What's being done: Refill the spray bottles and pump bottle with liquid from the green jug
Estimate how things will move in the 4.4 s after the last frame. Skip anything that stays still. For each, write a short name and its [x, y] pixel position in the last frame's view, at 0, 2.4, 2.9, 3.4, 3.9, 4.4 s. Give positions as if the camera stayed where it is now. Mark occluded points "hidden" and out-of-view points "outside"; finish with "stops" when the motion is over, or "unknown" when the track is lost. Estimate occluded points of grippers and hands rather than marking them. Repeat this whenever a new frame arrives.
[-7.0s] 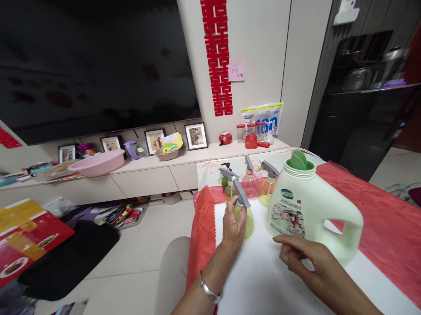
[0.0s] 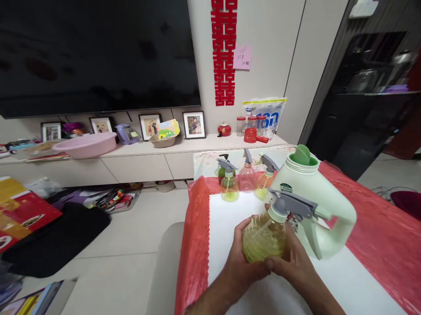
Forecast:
yellow spray bottle with grey trigger: [266, 236] hidden [343, 175] stops

